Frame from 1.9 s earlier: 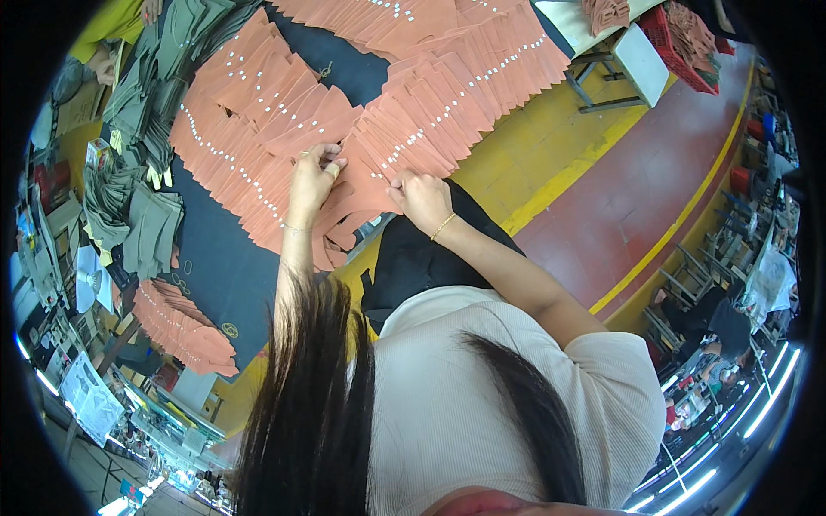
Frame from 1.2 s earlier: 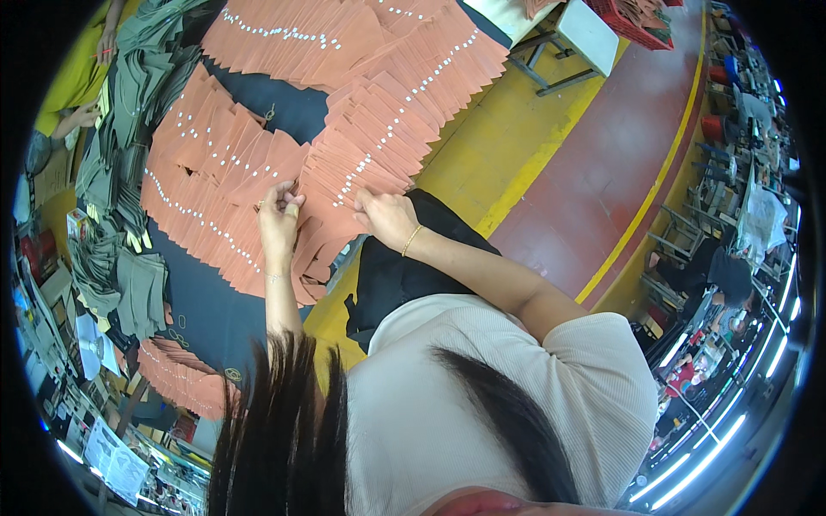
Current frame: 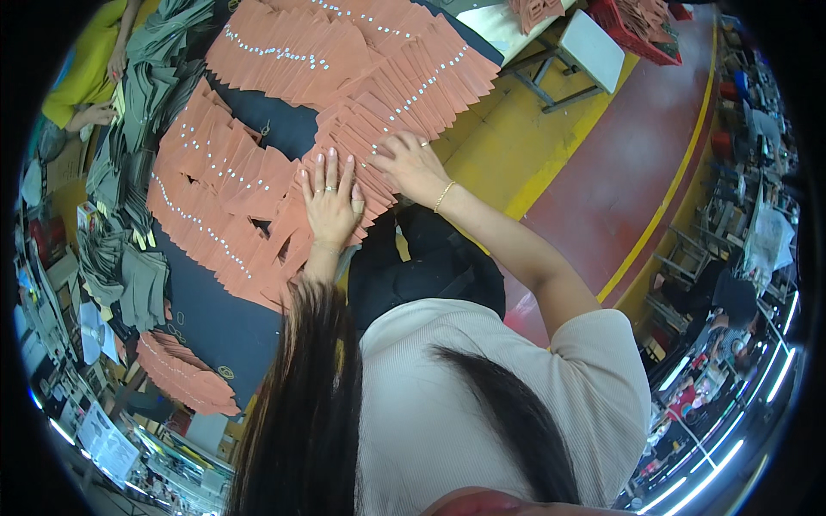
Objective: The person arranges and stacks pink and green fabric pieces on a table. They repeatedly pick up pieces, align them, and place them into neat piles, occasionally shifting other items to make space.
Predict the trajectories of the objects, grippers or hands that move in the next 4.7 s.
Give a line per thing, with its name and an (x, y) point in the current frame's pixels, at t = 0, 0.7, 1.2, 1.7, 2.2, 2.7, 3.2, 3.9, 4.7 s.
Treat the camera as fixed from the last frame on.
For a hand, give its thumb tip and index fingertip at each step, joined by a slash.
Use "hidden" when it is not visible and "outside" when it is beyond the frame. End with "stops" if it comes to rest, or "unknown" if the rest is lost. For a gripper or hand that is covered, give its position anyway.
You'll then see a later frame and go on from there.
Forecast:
left hand: (354, 186)/(349, 156) (348, 186)/(347, 157) (348, 188)/(347, 158) (349, 188)/(347, 158) (350, 189)/(347, 160) (351, 193)/(351, 163) (347, 198)/(344, 167) (345, 202)/(343, 172) (352, 203)/(351, 174)
right hand: (383, 172)/(372, 161) (394, 159)/(385, 145) (406, 154)/(397, 134) (415, 139)/(406, 121) (424, 123)/(421, 108) (430, 117)/(427, 100) (468, 100)/(453, 84) (468, 95)/(466, 70) (400, 31)/(393, 19)

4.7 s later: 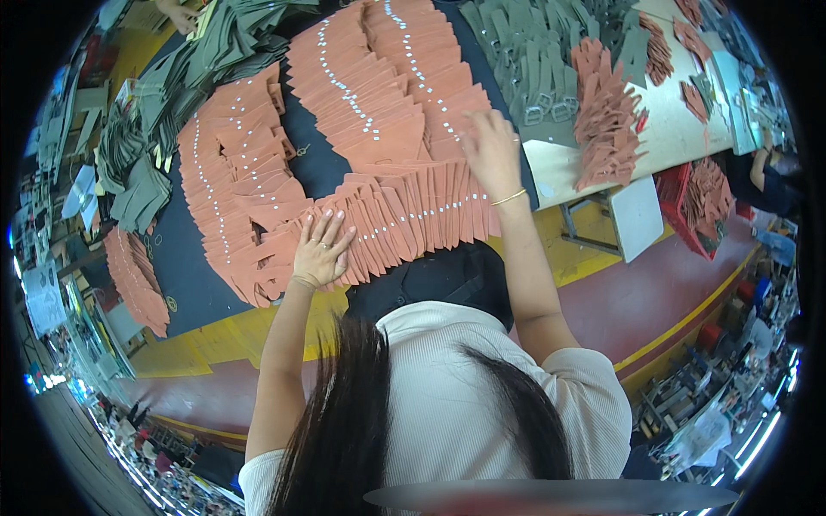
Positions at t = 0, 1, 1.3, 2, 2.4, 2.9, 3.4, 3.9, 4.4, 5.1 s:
left hand: (340, 251)/(353, 228) (354, 254)/(365, 230) (356, 255)/(366, 230) (358, 254)/(368, 229) stops
right hand: (465, 136)/(466, 120) (399, 140)/(398, 112) (398, 131)/(389, 83) (397, 127)/(390, 67) (397, 126)/(394, 67) (401, 124)/(392, 64) (402, 128)/(394, 68) (410, 122)/(399, 65) (412, 122)/(399, 65) (268, 261)/(261, 253)

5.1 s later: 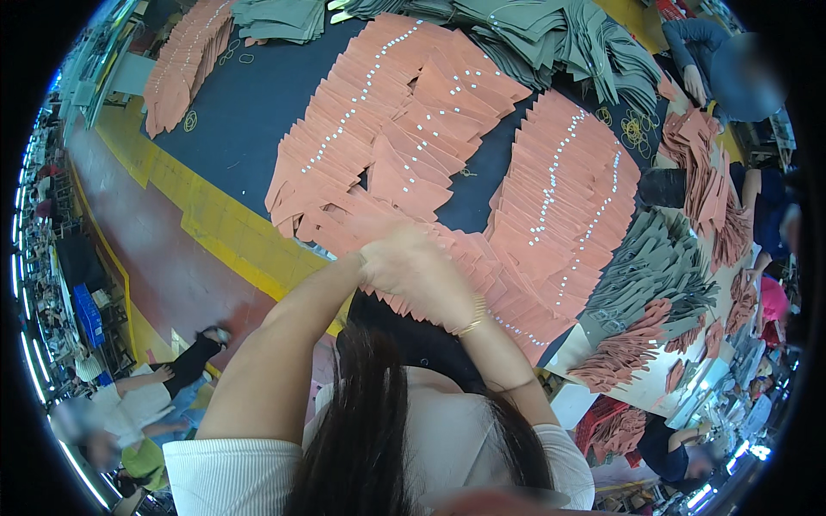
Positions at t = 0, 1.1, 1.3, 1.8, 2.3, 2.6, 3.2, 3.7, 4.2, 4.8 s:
left hand: (411, 285)/(440, 277) (412, 280)/(441, 274) (411, 280)/(441, 274) (402, 277)/(433, 270) (402, 270)/(432, 265) (399, 266)/(429, 262) (397, 266)/(429, 263) (397, 269)/(427, 265) (399, 273)/(428, 267) (404, 274)/(431, 270)
right hand: (392, 254)/(381, 229) (304, 301)/(288, 276) (268, 399)/(234, 359) (330, 268)/(322, 259) (330, 267)/(323, 259) (326, 269)/(320, 258) (332, 275)/(326, 255) (335, 276)/(327, 254) (336, 277)/(326, 257) (479, 264)/(490, 241)

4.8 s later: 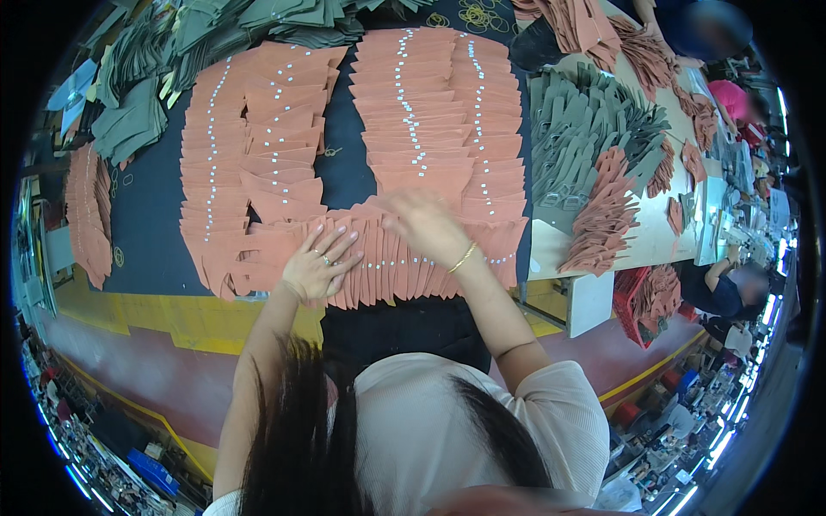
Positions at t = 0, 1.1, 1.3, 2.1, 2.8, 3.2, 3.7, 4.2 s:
right hand: (387, 224)/(386, 197) (420, 184)/(454, 122) (421, 184)/(447, 123) (426, 180)/(445, 125) (427, 177)/(448, 125) stops

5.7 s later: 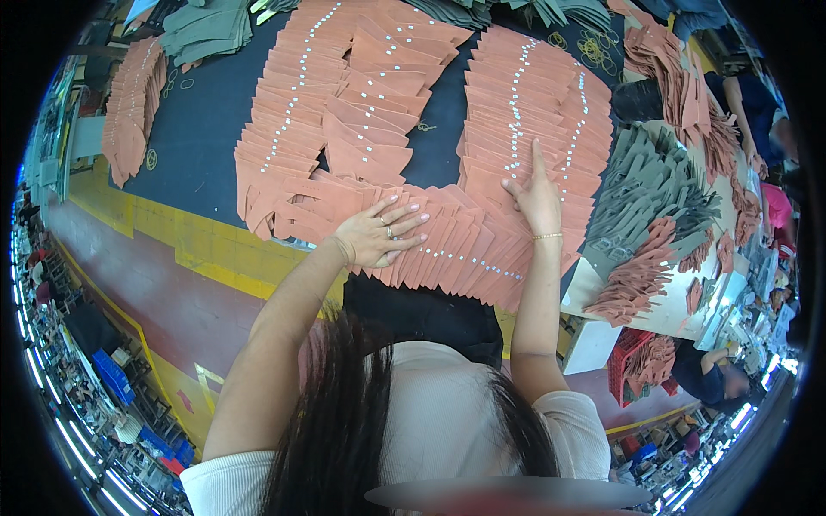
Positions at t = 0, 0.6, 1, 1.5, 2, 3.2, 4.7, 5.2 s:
right hand: (509, 185)/(542, 142) (507, 186)/(544, 145) (510, 184)/(557, 140) (509, 187)/(561, 139) (505, 186)/(544, 139) (531, 129)/(536, 146) (526, 143)/(540, 119) (528, 140)/(553, 101)

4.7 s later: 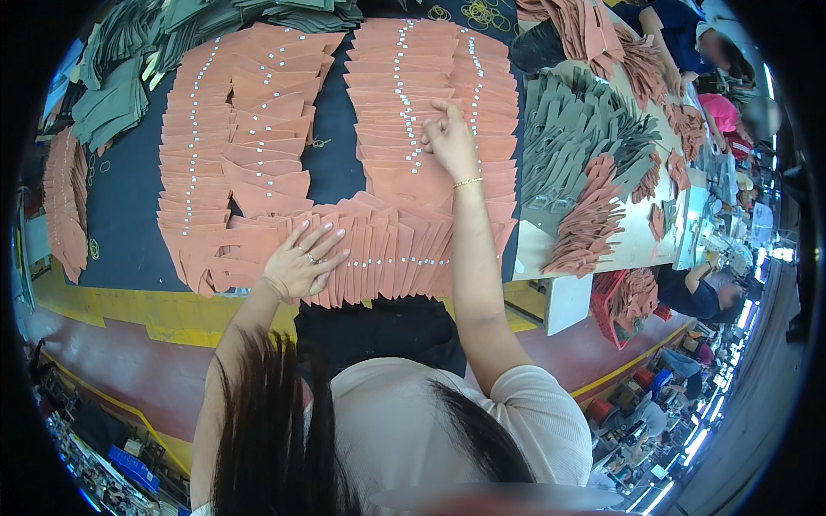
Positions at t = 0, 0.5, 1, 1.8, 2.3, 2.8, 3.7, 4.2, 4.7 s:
right hand: (428, 126)/(437, 98) (428, 122)/(445, 75) (428, 123)/(438, 79) (428, 122)/(437, 81) (425, 121)/(435, 82) (426, 118)/(431, 83) (368, 314)/(353, 301) (360, 336)/(340, 312) (372, 312)/(358, 283)

